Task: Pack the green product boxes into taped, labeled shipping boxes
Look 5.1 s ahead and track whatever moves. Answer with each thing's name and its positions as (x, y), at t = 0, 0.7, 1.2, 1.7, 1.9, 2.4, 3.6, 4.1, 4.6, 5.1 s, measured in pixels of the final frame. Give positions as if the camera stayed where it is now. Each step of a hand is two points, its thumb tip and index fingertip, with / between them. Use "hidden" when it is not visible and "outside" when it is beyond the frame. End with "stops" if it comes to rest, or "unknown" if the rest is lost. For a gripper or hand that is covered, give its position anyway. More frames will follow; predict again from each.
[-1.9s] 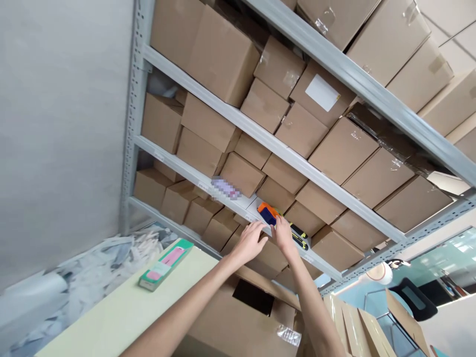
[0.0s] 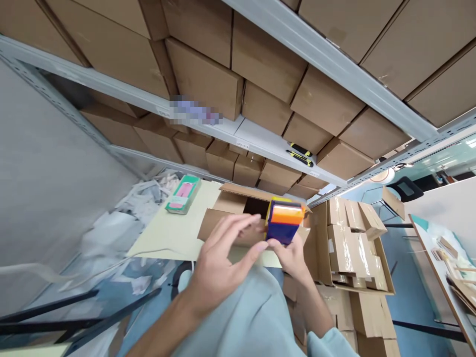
orange and blue tape dispenser: (285, 222) (288, 240) (286, 251) (276, 260) (270, 255) (251, 264) (265, 213) (258, 213) (247, 208) (247, 208)
left hand: (258, 237)/(263, 219) (250, 260)/(266, 248) (241, 275)/(258, 280) (221, 274)/(238, 279) (225, 264)/(232, 268) (199, 249)/(195, 260) (208, 196)/(207, 212) (205, 196)/(200, 208) (210, 201)/(207, 210) (212, 207)/(213, 209)
right hand: (268, 241)/(263, 229) (285, 249)/(278, 247) (290, 253)/(289, 266) (285, 256)/(286, 275) (272, 266)/(277, 270) (249, 291)/(275, 278) (264, 221)/(280, 223) (259, 221)/(274, 223) (245, 214)/(264, 219) (244, 216)/(262, 221)

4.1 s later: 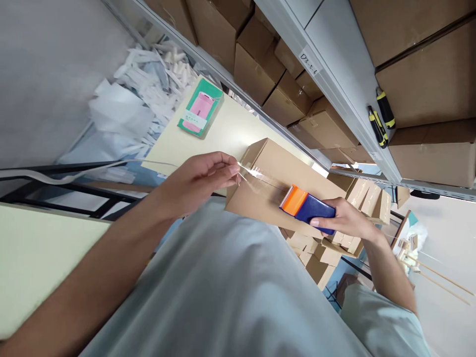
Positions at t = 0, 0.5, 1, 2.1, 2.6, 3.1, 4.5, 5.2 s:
long cardboard shipping box: (281, 188) (281, 188) (286, 191) (283, 192) (280, 187) (276, 183) (302, 210) (302, 210)
orange and blue tape dispenser: (307, 208) (298, 200) (300, 204) (354, 236) (364, 240) (359, 233) (369, 197) (356, 67)
left hand: (250, 170)/(235, 175) (247, 162)/(239, 166) (247, 167)/(244, 163) (252, 165)/(245, 154) unknown
right hand: (310, 228)/(320, 225) (299, 216)/(312, 219) (297, 220)/(309, 220) (349, 246)/(354, 245) (360, 242)/(372, 247) (356, 240)/(361, 239) (365, 210)/(368, 202) (352, 88)/(352, 80)

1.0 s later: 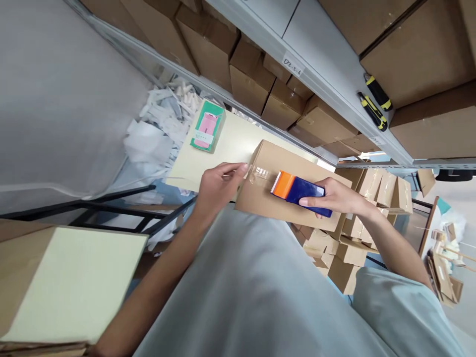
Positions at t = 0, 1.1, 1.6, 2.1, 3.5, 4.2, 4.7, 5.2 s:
long cardboard shipping box: (290, 186) (288, 188) (284, 185) (281, 181) (305, 200) (305, 200) (305, 194) (297, 190)
orange and blue tape dispenser: (300, 192) (363, 220) (378, 226) (372, 220) (373, 180) (336, 57) stops
right hand: (298, 207)/(312, 209) (358, 231)/(366, 231) (374, 229)/(389, 234) (371, 228)/(377, 227) (372, 195)/(375, 186) (337, 77)/(336, 70) (366, 108)/(380, 87) (344, 196)/(353, 181)

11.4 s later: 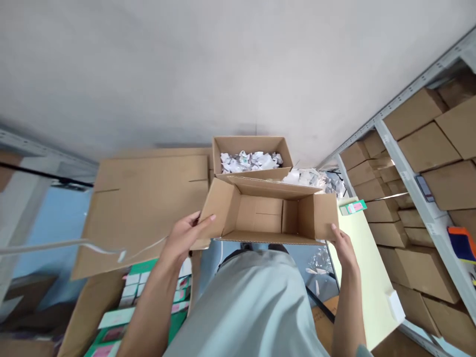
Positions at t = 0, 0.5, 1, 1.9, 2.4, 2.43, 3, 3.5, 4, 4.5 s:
long cardboard shipping box: (268, 211) (252, 196) stops
folded white paper scrap: hidden hidden hidden (276, 157) (292, 183) (291, 186) (267, 195) stops
small crumpled paper wad: hidden hidden hidden hidden hidden hidden hidden hidden (274, 157) (280, 195)
left hand: (219, 215)/(217, 211) (204, 207)/(199, 205) (223, 167)/(214, 159) (218, 173)/(216, 168) stops

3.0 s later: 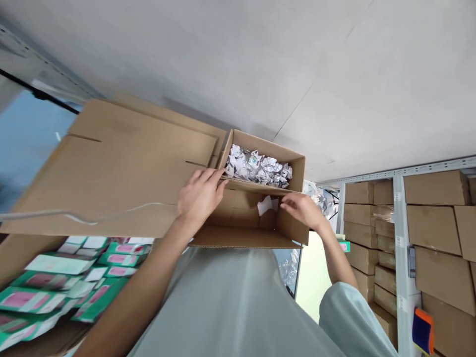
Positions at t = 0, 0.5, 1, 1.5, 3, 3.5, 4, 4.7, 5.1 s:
long cardboard shipping box: (249, 218) (249, 218) (249, 218) (249, 218) (249, 218) (249, 218) (251, 216) (257, 231) (294, 278)
small crumpled paper wad: hidden hidden (285, 170) (276, 214) (243, 202) stops
crumpled paper wad with green print: hidden hidden hidden hidden (260, 157) (271, 217) (292, 282) stops
left hand: (225, 181)/(226, 171) (222, 182)/(223, 171) (221, 182)/(223, 171) (223, 183)/(225, 172) (220, 183)/(223, 171) (224, 180)/(226, 171) (219, 186)/(200, 159) (205, 226)/(198, 213) unknown
right hand: (281, 205)/(279, 203) (280, 181)/(280, 175) (289, 174)/(288, 175) (277, 224)/(278, 228) (265, 162)/(270, 156) (278, 223)/(281, 221) (303, 216)/(308, 217) (309, 242)/(310, 251) (341, 344)/outside

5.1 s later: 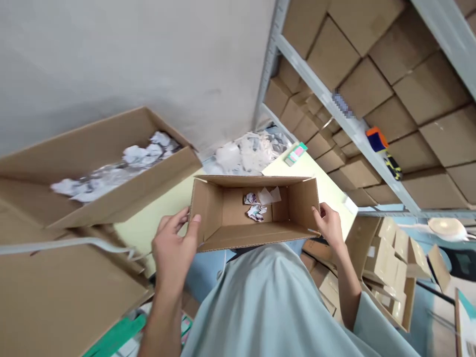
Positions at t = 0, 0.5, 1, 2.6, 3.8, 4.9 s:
long cardboard shipping box: (255, 210) (331, 203) (339, 186) (328, 185) (328, 185) (334, 181)
green and pink product box: (295, 154) (295, 154) (295, 154) (318, 126) (317, 189) (334, 180)
right hand: (313, 207)/(321, 217) (362, 219)/(363, 231) (367, 202)/(368, 212) (368, 172)/(365, 176) (321, 196)/(321, 191) (366, 204)/(357, 214)

